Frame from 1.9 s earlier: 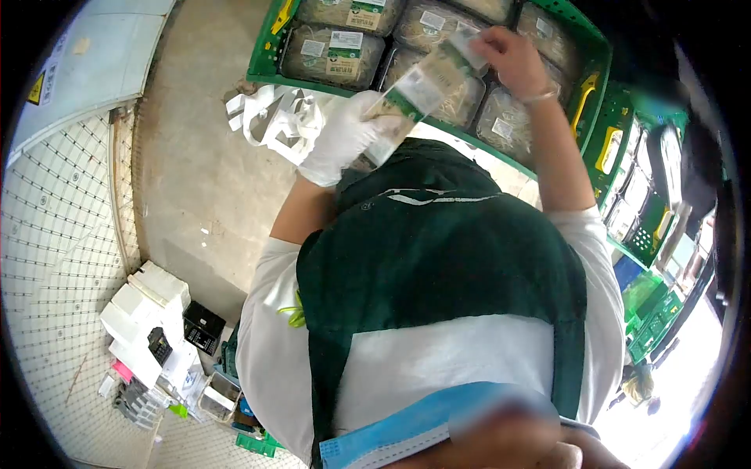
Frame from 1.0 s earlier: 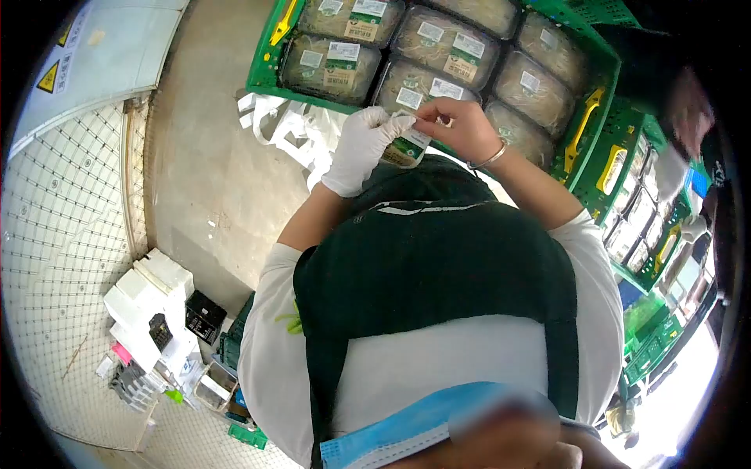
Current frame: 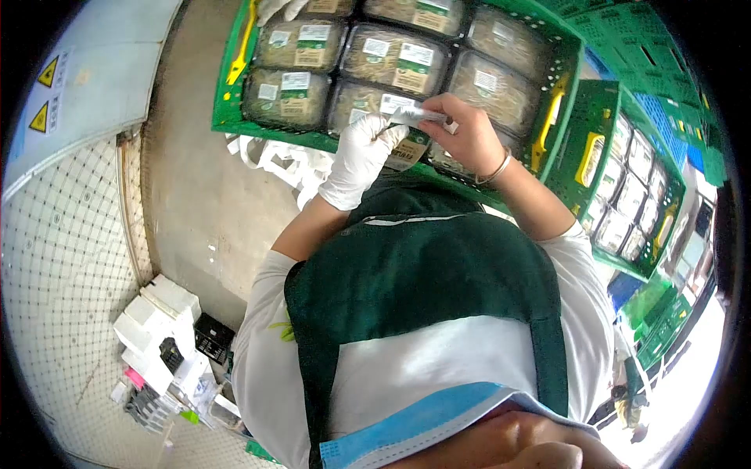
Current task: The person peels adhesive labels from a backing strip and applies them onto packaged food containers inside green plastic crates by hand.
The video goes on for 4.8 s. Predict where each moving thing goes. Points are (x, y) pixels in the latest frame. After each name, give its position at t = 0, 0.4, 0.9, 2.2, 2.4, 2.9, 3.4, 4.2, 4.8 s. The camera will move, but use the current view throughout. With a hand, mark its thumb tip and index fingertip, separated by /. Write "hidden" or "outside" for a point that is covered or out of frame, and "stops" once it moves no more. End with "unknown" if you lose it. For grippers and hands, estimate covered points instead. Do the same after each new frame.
label backing strip: (405, 145) (409, 155) (401, 175) (411, 201) (382, 190) (369, 190) (265, 185) (237, 187) (244, 165)
green and white product label: (411, 131) (522, 48) (523, 53) (523, 53) (523, 53) (523, 53) (523, 53) (523, 53) hidden
green and white product label: hidden (423, 132) (419, 136) (512, 98) (512, 98) (512, 98) (512, 98) (512, 98) hidden
green and white product label: hidden hidden hidden (419, 188) (503, 144) hidden hidden (413, 142) hidden
green and white product label: hidden hidden hidden hidden (399, 171) (386, 169) (275, 126) (303, 95) (303, 95)
green and white product label: hidden hidden hidden hidden hidden hidden (260, 174) (236, 165) (320, 40)
left hand: (405, 128)/(402, 131) (399, 157)/(402, 154) (395, 175)/(400, 152) (413, 183)/(406, 177) (376, 187)/(376, 183) (358, 189)/(363, 173) (255, 200)/(257, 195) (232, 186)/(236, 167) (236, 171)/(239, 166)
right hand: (426, 126)/(428, 111) (530, 44)/(533, 29) (442, 155)/(439, 134) (451, 161)/(454, 149) (512, 133)/(517, 122) (436, 169)/(441, 139) (280, 105)/(282, 92) (243, 168)/(243, 148) (324, 40)/(328, 28)

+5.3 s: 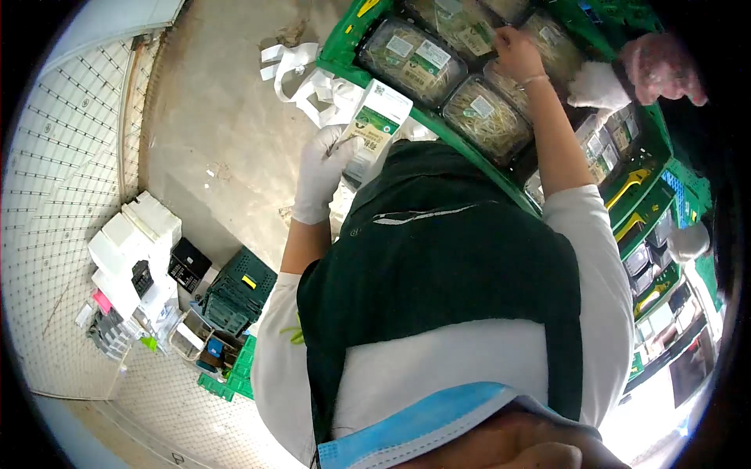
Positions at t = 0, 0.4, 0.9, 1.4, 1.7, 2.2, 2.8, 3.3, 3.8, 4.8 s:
label backing strip: (372, 135) (455, 65) (452, 53) (384, 156) (400, 129) (440, 109) (444, 111) (480, 134) (475, 162) (470, 183)
green and white product label: (476, 35) (475, 26) (518, 19) (461, 25) (457, 21) (463, 26) stops
green and white product label: (378, 117) (462, 62) (461, 51) (387, 155) (400, 128) (453, 74) outside outside hidden hidden
green and white product label: hidden hidden hidden hidden hidden hidden (453, 96) (576, 73) stops
green and white product label: hidden hidden hidden hidden hidden hidden hidden (497, 118) (502, 132) (551, 108)
green and white product label: hidden hidden hidden hidden hidden hidden hidden hidden (465, 174) (496, 180)
left hand: (355, 143)/(360, 135) (438, 52)/(439, 42) (447, 43)/(443, 40) (368, 160)/(372, 150) (395, 117)/(400, 90) (449, 105)/(440, 105) (437, 117)/(434, 99) (478, 131)/(469, 131) (475, 150)/(475, 127) (467, 170)/(469, 158)
right hand: (492, 35)/(493, 27) (484, 25)/(485, 16) (521, 17)/(528, 7) (462, 36)/(478, 9) (460, 35)/(467, 6) (489, 48)/(494, 37) (481, 69)/(473, 48) (581, 69)/(588, 58) (533, 135)/(526, 108) (514, 161)/(507, 135)

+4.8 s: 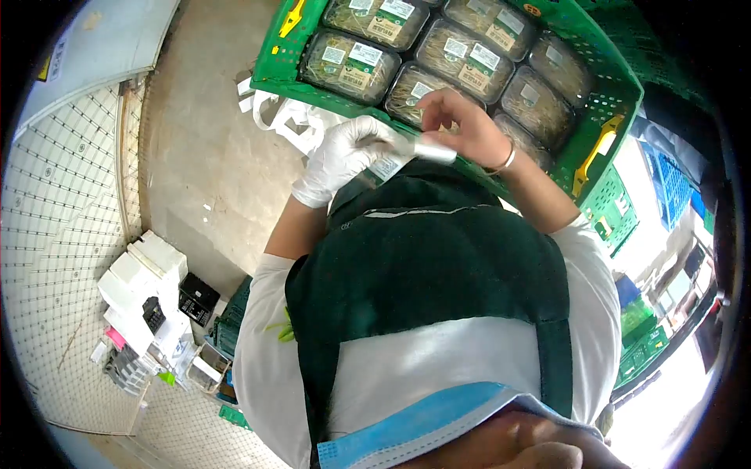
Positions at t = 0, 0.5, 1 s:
label backing strip: (392, 158) (399, 148) (370, 140)
green and white product label: (420, 149) (408, 134) (450, 117)
left hand: (386, 146)/(388, 135) (397, 135)/(394, 130) (354, 151)/(353, 147)
right hand: (430, 123)/(422, 102) (417, 134)/(417, 117) (451, 106)/(457, 79)

